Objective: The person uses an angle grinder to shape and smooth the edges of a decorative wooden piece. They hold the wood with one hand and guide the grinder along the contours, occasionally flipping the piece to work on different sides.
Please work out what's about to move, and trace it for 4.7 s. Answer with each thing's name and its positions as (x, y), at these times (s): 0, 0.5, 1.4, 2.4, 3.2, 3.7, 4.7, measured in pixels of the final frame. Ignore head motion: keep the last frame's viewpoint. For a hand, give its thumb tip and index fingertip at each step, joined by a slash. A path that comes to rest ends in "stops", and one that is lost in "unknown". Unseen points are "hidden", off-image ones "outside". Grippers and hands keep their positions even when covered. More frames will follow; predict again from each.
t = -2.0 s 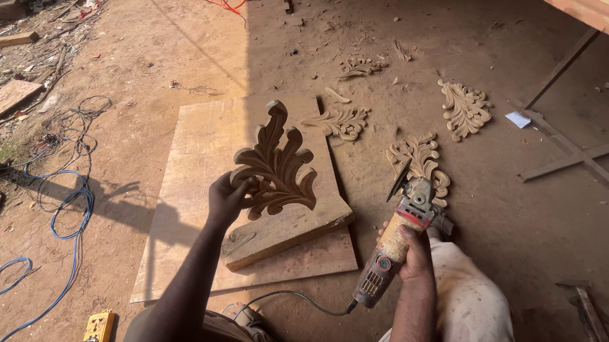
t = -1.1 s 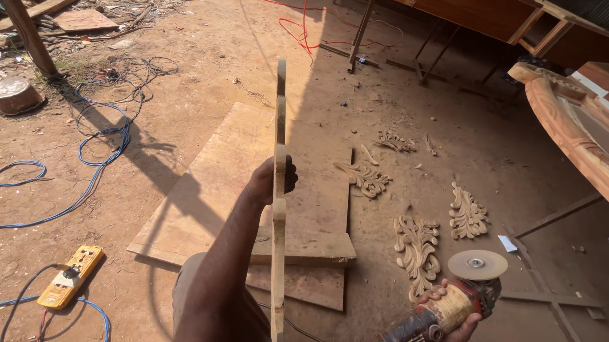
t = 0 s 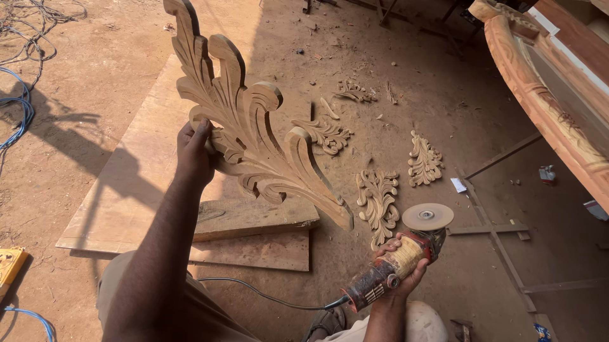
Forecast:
angle grinder: (402, 259) (391, 273) (368, 272) (368, 255) (315, 275) (350, 234) (309, 282)
large carved wooden leaf ornament: (249, 133) (271, 124) (282, 109) (195, 181) (189, 156) (354, 219) outside
left hand: (205, 122)/(218, 119) (220, 120)/(230, 131) (254, 143)/(249, 128) (184, 130)/(188, 134) (228, 102)/(235, 108) (393, 258)/(396, 258) (428, 278)/(424, 272)
right hand: (428, 263)/(401, 235) (413, 269)/(391, 251) (385, 266)/(366, 254) (367, 242)/(353, 236) (336, 266)/(325, 258) (293, 232)/(288, 230) (317, 268)/(317, 266)

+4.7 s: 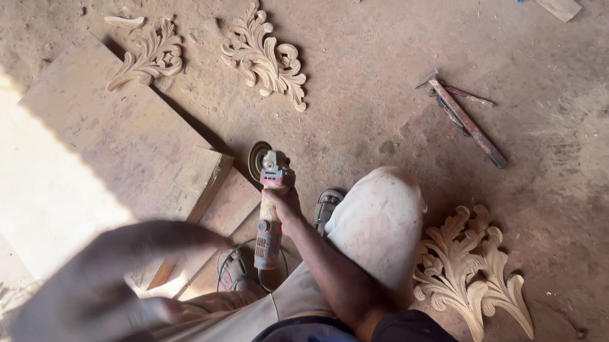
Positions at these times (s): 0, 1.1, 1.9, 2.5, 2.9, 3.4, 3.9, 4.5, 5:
angle grinder: (271, 204) (274, 200) (260, 231) (243, 248) (233, 250) (242, 245) (236, 244) (238, 243) (248, 239)
carved wooden leaf ornament with scrolls: (250, 46) (245, 11) (73, 251) (130, 264) (131, 258) (132, 249) (140, 248) (173, 235) (174, 236)
left hand: (171, 309)/(208, 250) (260, 22)/(247, 16) (146, 257)/(148, 245) (179, 273)/(164, 266) (165, 285)/(169, 286) (128, 242)/(100, 245) (129, 221)/(83, 221) (134, 227)/(106, 245) (162, 246)/(132, 222)
right hand: (263, 191)/(267, 184) (261, 205)/(268, 194) (254, 215)/(257, 207) (232, 234)/(239, 226) (220, 233)/(228, 224) (232, 229)/(239, 223) (226, 231)/(233, 225) (229, 232)/(236, 219) (240, 226)/(246, 219)

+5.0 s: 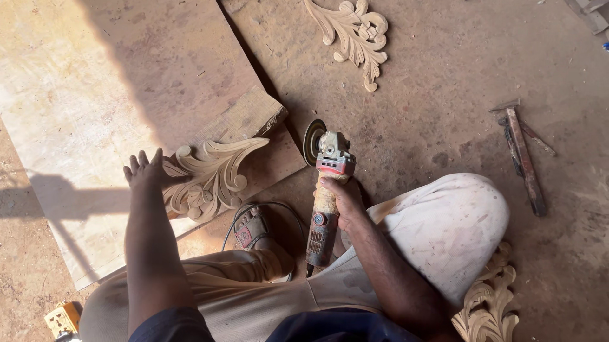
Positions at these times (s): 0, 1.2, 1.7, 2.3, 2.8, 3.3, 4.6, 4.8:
angle grinder: (326, 197) (310, 201) (309, 200) (298, 202) (294, 204) (294, 203) (298, 202) (293, 208)
carved wooden leaf ornament with scrolls: (202, 177) (206, 162) (201, 165) (177, 204) (183, 197) (182, 197) stops
left hand: (194, 184)/(160, 149) (207, 162)/(197, 158) (201, 165)/(189, 162) (186, 205)/(162, 214) (189, 204)/(170, 207) (184, 207)/(163, 210) stops
right hand: (323, 181)/(324, 175) (301, 192)/(300, 182) (301, 188)/(298, 180) (286, 205)/(295, 177) (282, 204)/(289, 179) (282, 203)/(293, 178) (285, 202)/(283, 186) (279, 210)/(277, 193)

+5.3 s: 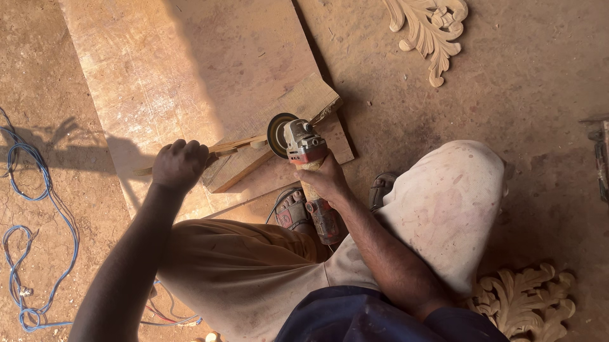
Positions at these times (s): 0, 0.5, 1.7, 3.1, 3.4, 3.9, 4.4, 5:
angle grinder: (312, 178) (311, 177) (334, 171) (343, 165) (344, 162) (344, 160) (339, 162) (329, 162)
carved wooden leaf ornament with scrolls: (217, 150) (217, 151) (219, 150) (220, 143) (215, 150) (212, 127) (246, 116) (266, 112)
left hand: (215, 161)/(200, 158) (216, 160)/(200, 157) (215, 164)/(198, 160) (202, 132)/(192, 135) (185, 150)/(155, 148) (194, 137)/(166, 121) (246, 111)/(246, 103) (280, 110)/(271, 106)
right hand: (298, 176)/(301, 159) (296, 176)/(303, 157) (320, 165)/(334, 148) (332, 154)/(337, 141) (334, 152)/(339, 140) (331, 151)/(336, 138) (327, 157)/(341, 137) (321, 162)/(334, 142)

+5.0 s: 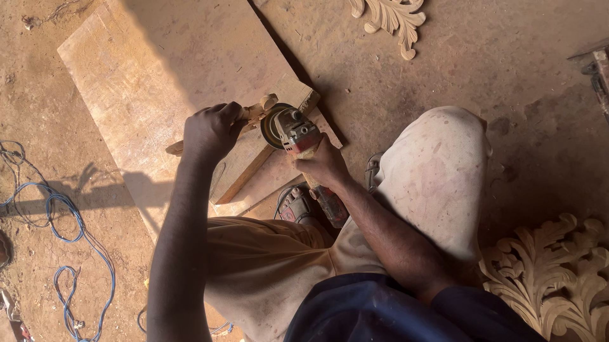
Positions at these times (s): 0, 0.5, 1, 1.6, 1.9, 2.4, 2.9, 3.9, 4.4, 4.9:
carved wooden leaf ornament with scrolls: (233, 123) (232, 124) (231, 121) (234, 124) (237, 127) (216, 126) (211, 139) (214, 121) (219, 121) (230, 129)
left hand: (246, 119)/(237, 117) (249, 120)/(242, 119) (250, 117)/(245, 113) (251, 124)/(242, 121) (254, 125)/(245, 123) (212, 128)/(205, 124) (196, 131)/(186, 118) (193, 127)/(187, 126) (211, 125)/(204, 130) (221, 121)/(213, 115)
right hand: (299, 163)/(311, 141) (299, 163)/(305, 142) (298, 167)/(306, 143) (300, 165)/(298, 150) (301, 164)/(295, 149) (297, 162)/(298, 156) (298, 166)/(296, 151) (302, 157)/(298, 145) (300, 163)/(298, 142) (305, 155)/(303, 131)

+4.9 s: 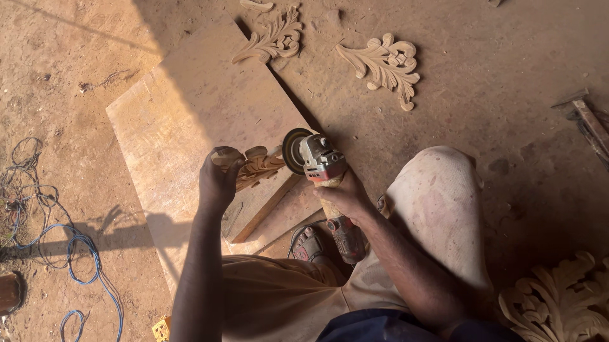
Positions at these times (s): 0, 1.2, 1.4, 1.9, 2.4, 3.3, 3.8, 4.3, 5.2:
angle grinder: (329, 194) (316, 202) (318, 205) (318, 198) (314, 192) (325, 198) (328, 200) (342, 190) (345, 201)
carved wooden leaf ornament with scrolls: (250, 166) (249, 167) (252, 165) (243, 164) (245, 165) (262, 144) (237, 150) (245, 174) (232, 152)
left hand: (243, 159)/(237, 154) (253, 170)/(251, 163) (253, 171)/(251, 164) (261, 170)/(261, 162) (266, 172)/(264, 164) (241, 174)/(236, 168) (245, 186)/(244, 182) (261, 196)/(250, 190) (229, 128)/(207, 127)
right hand: (316, 192)/(316, 170) (306, 206)/(311, 178) (305, 203)/(302, 185) (309, 204)/(319, 176) (309, 202)/(323, 176) (313, 190)/(313, 176) (317, 195)/(315, 176) (332, 178)/(335, 164) (333, 194)/(337, 181)

